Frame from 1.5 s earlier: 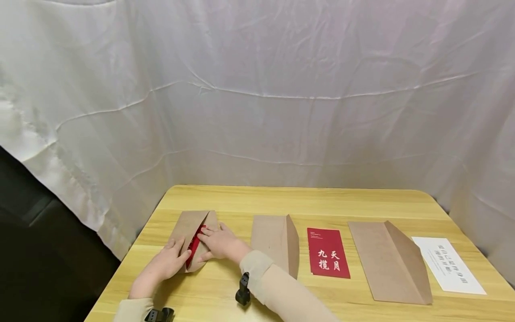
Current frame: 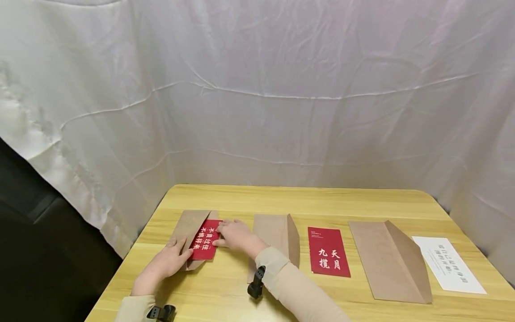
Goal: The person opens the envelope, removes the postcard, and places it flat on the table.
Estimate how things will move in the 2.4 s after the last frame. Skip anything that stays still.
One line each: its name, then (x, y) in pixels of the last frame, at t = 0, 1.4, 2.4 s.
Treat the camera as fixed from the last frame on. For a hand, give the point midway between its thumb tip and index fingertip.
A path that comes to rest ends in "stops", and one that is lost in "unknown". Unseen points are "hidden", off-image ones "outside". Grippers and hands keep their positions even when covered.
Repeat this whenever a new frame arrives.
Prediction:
red postcard with white Chinese characters: (206, 241) (208, 241) (218, 240)
right hand: (216, 237) (220, 223) (228, 220)

